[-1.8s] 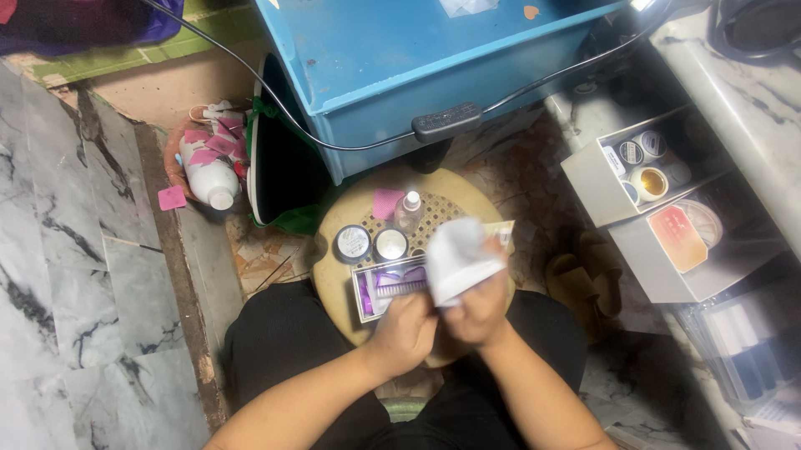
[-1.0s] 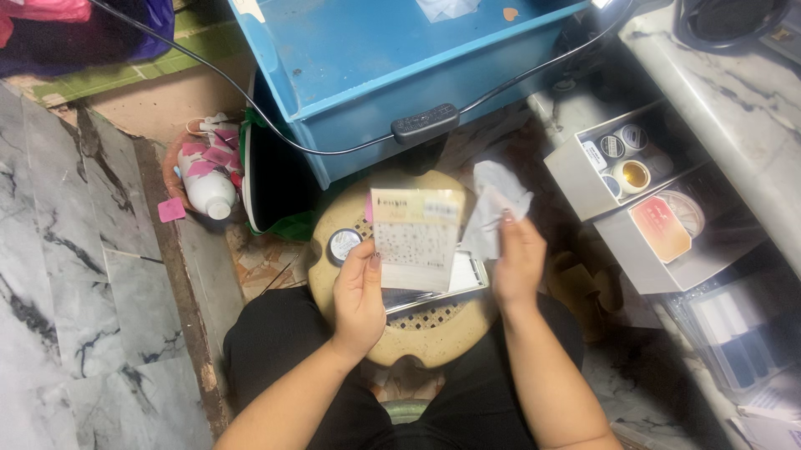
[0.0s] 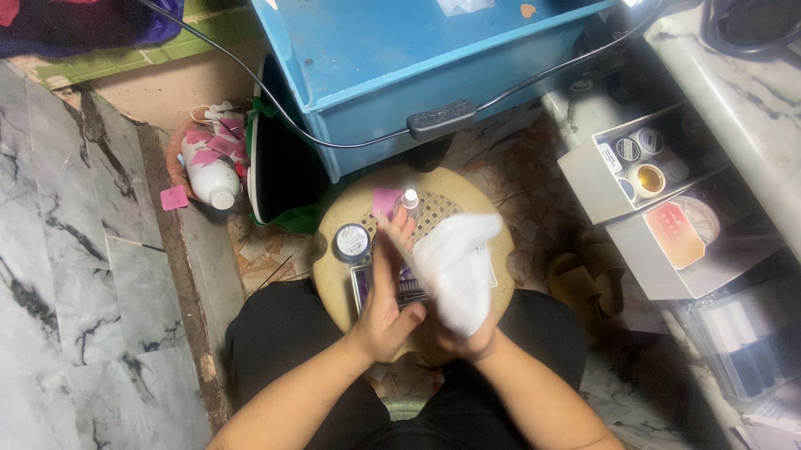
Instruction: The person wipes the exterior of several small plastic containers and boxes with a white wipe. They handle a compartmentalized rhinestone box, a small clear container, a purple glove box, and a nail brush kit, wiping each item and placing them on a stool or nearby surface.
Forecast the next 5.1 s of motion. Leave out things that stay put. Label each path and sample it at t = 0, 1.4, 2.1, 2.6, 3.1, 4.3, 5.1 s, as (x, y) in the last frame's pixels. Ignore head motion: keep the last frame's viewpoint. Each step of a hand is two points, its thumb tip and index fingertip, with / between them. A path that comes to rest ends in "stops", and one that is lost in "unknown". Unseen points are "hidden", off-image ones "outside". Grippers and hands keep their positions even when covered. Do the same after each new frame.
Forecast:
white wipe: (458, 267) (434, 280) (505, 268) (508, 266) (499, 263) (564, 236) (550, 239)
nail sticker packet: (403, 252) (372, 245) (592, 376) (745, 348) (733, 286) (745, 355) (745, 355)
left hand: (426, 311)/(380, 217) (409, 291)/(428, 280) (573, 419)/(578, 373) (780, 420)/(784, 354) (716, 360)/(751, 337) (684, 420)/(694, 410) (361, 283)/(376, 275)
right hand: (430, 290)/(431, 261) (420, 323)/(415, 308) (522, 271)/(508, 261) (519, 272)/(503, 261) (517, 280)/(498, 255) (605, 259)/(590, 233) (584, 251)/(572, 226)

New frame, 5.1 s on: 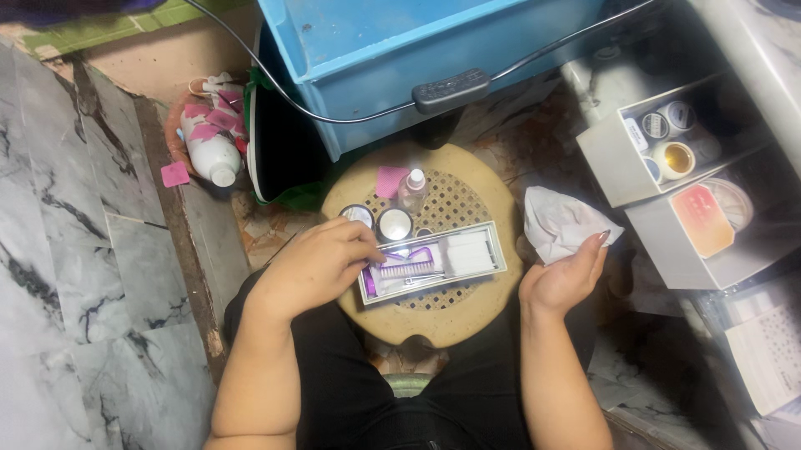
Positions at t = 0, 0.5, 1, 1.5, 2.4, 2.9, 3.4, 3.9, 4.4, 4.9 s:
white wipe: (566, 224) (562, 222) (551, 220) (552, 220) (535, 221) (523, 221) (524, 223) (478, 254) (475, 239) (503, 232)
small flat white container: (377, 279) (377, 279) (377, 279) (379, 275) (387, 273) (400, 266) (415, 247) (428, 250) (438, 254) (450, 258)
left hand: (363, 267)/(378, 259) (361, 271)/(380, 259) (361, 262)/(384, 260) (373, 265)/(382, 254) (373, 281)/(404, 255) (399, 277)/(401, 261) (408, 246)/(409, 232) (442, 257)/(450, 243) (423, 240)/(441, 226) (446, 263)/(460, 253)
right hand: (603, 237)/(591, 210) (602, 233)/(587, 206) (592, 228)/(575, 203) (592, 227)/(574, 202) (576, 222)/(553, 202) (554, 222)/(533, 204) (553, 225)/(531, 204) (445, 297)/(444, 257) (440, 286)/(440, 249) (463, 275)/(465, 240)

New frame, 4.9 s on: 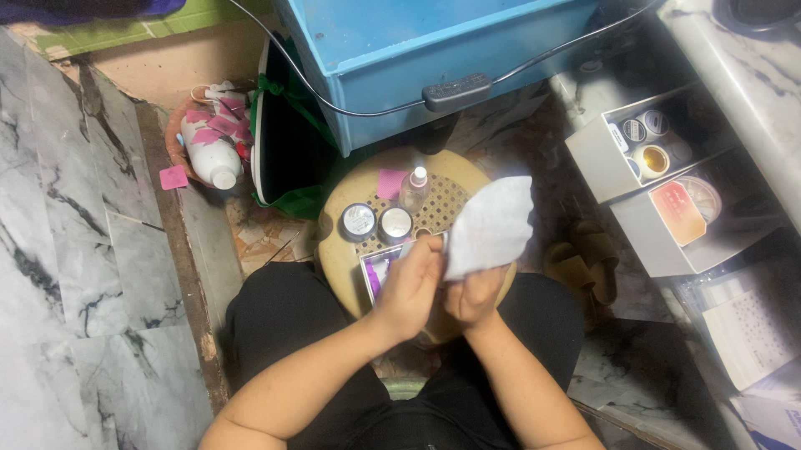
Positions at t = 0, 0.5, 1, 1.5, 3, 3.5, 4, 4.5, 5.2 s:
white wipe: (491, 228) (514, 253) (435, 248) (429, 256) (435, 258) (439, 251) (432, 257) (425, 260) (443, 270)
small flat white container: (444, 247) (473, 268) (439, 255) (403, 241) (410, 230) (404, 230) (398, 231) (413, 234) hidden
left hand: (440, 256)/(451, 248) (448, 263)/(459, 259) (406, 251)/(437, 218) (385, 233)/(435, 209) (377, 227)/(429, 201) (402, 234)/(444, 213) (360, 214)/(412, 190) (383, 223)/(432, 207) (409, 250)/(436, 211)
right hand: (454, 268)/(455, 236) (540, 232)/(522, 228) (415, 300)/(416, 265) (403, 301)/(404, 273) (412, 293)/(412, 258) (418, 285)/(418, 250) (410, 296)/(413, 255) (401, 316)/(399, 285) (422, 300)/(423, 268)

